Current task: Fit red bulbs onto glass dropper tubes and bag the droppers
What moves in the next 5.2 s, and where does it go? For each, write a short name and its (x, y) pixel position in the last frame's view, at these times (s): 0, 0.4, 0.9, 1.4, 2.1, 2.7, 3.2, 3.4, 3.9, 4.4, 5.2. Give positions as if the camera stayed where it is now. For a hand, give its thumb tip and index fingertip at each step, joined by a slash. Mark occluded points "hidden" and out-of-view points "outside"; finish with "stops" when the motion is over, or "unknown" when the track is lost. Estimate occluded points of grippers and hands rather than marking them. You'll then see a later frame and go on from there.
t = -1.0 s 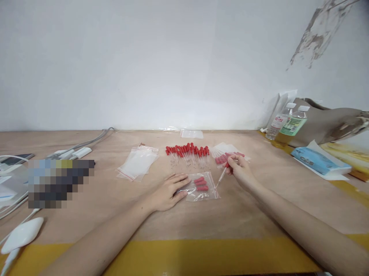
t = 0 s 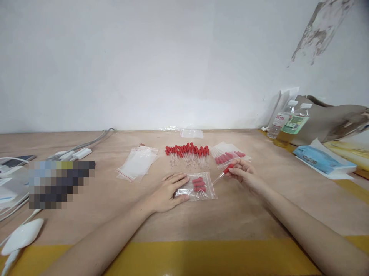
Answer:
glass dropper with red bulb: (221, 176) (216, 185) (213, 186) (201, 188) (195, 190) (191, 191) (191, 191) (190, 191) (190, 191) (190, 191) hidden
glass dropper with red bulb: hidden hidden hidden hidden (208, 156) (208, 156) (208, 156) (207, 155) (220, 168) (213, 169) (204, 175)
right hand: (230, 168)/(232, 165) (224, 183)/(226, 180) (224, 191)/(227, 188) (211, 192)/(206, 188) (209, 182)/(213, 185) (213, 175)/(213, 174) (206, 147)/(206, 150) (206, 147)/(207, 148) (226, 153)/(228, 153) (221, 162)/(223, 164) (209, 176)/(210, 174)

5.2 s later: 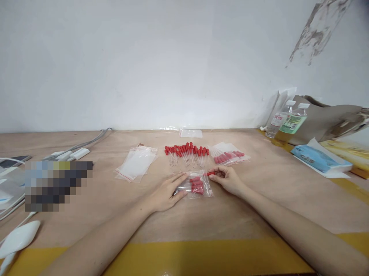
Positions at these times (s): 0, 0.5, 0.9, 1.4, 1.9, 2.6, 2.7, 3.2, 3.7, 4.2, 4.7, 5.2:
clear zip bag: (192, 185) (192, 185) (191, 184) (191, 183) (192, 182) (193, 182) (193, 182) (205, 162) (214, 157) (221, 153) stops
clear zip bag: hidden hidden hidden hidden hidden hidden hidden hidden (138, 162) (138, 162) (136, 162) (167, 196)
glass dropper with red bulb: (204, 175) (198, 177) (194, 176) (193, 176) (190, 177) (188, 178) (188, 179) hidden hidden hidden hidden hidden
glass dropper with red bulb: hidden hidden hidden hidden hidden hidden hidden hidden hidden hidden (208, 153) (220, 163)
right hand: (209, 176)/(209, 173) (203, 177)/(204, 176) (198, 175)/(203, 172) (200, 172)/(200, 165) (207, 170)/(205, 169) (205, 168)/(207, 172) (201, 172)/(206, 177) (221, 152)/(224, 157) unknown

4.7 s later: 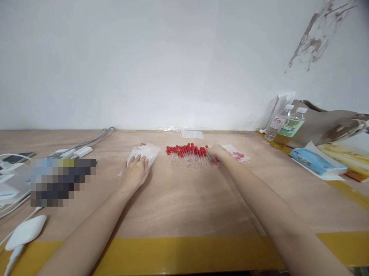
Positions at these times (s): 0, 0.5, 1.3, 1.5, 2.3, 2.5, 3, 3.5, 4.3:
clear zip bag: (139, 161) (169, 194) (183, 209) (182, 191) (182, 187) (182, 186) (181, 184) (187, 183) (189, 180)
glass dropper with red bulb: (209, 154) (220, 164) (214, 177) (212, 178) (211, 174) (203, 178) (192, 186) stops
left hand: (147, 159)/(147, 159) (167, 184)/(170, 186) (182, 216)/(196, 197) (189, 200)/(192, 181) unknown
right hand: (204, 148)/(208, 150) (215, 164)/(220, 150) (215, 165)/(217, 162) (214, 166)/(218, 163) (214, 166)/(222, 164) (210, 169)/(216, 169) (202, 188)/(203, 184) (201, 182)/(201, 185) (205, 178)/(209, 178)

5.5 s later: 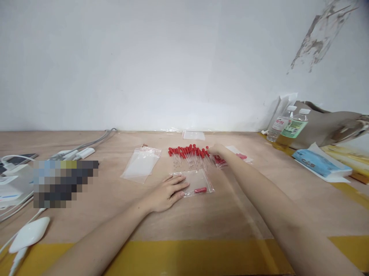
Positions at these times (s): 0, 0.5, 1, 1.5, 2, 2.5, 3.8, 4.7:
glass dropper with red bulb: (209, 155) (221, 167) (207, 177) (201, 181) (194, 187) (193, 186) hidden hidden
glass dropper with red bulb: hidden hidden hidden hidden hidden (209, 158) (201, 183) (192, 184)
right hand: (206, 152)/(209, 153) (216, 169)/(225, 151) (215, 173)/(215, 169) (212, 178)/(209, 177) (210, 175)/(209, 172) (207, 160)/(209, 159) (209, 181)/(206, 178) (211, 157)/(211, 157)

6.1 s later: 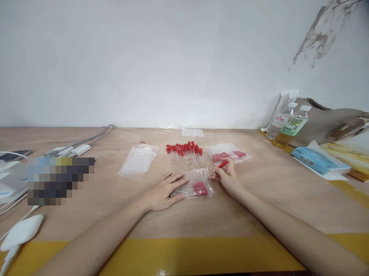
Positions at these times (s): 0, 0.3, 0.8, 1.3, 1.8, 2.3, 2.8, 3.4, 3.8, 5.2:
glass dropper with red bulb: (217, 169) (212, 171) (200, 177) (193, 182) (190, 180) (189, 180) (187, 177) (187, 177) hidden hidden
glass dropper with red bulb: hidden hidden hidden hidden (201, 156) (203, 155) (218, 160) (206, 170) (199, 174) hidden
right hand: (215, 167)/(222, 161) (212, 170)/(217, 164) (204, 176)/(209, 173) (204, 176)/(205, 178) (205, 159)/(205, 156) (196, 157)/(200, 154) (214, 156)/(223, 148) (211, 164)/(213, 162) (205, 175)/(206, 171) (206, 172)/(204, 173)

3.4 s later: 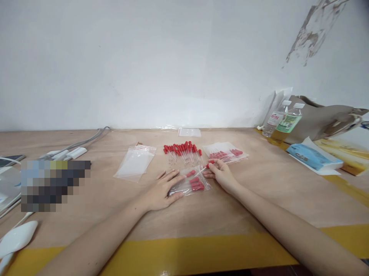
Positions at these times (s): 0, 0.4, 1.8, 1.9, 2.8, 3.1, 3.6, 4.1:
clear zip bag: (190, 181) (189, 181) (194, 182) (200, 172) (214, 156) stops
clear zip bag: (136, 162) (136, 162) (136, 162) (136, 162) (135, 163) (133, 164) (177, 181) (184, 190)
glass dropper with red bulb: (204, 169) (197, 174) hidden hidden hidden hidden hidden hidden
right hand: (209, 163)/(210, 162) (202, 174)/(203, 170) (203, 172)/(201, 172) (210, 162)/(209, 163) (213, 159)/(219, 153) (217, 154)/(218, 153) (197, 154)/(196, 153) (195, 154)/(195, 154)

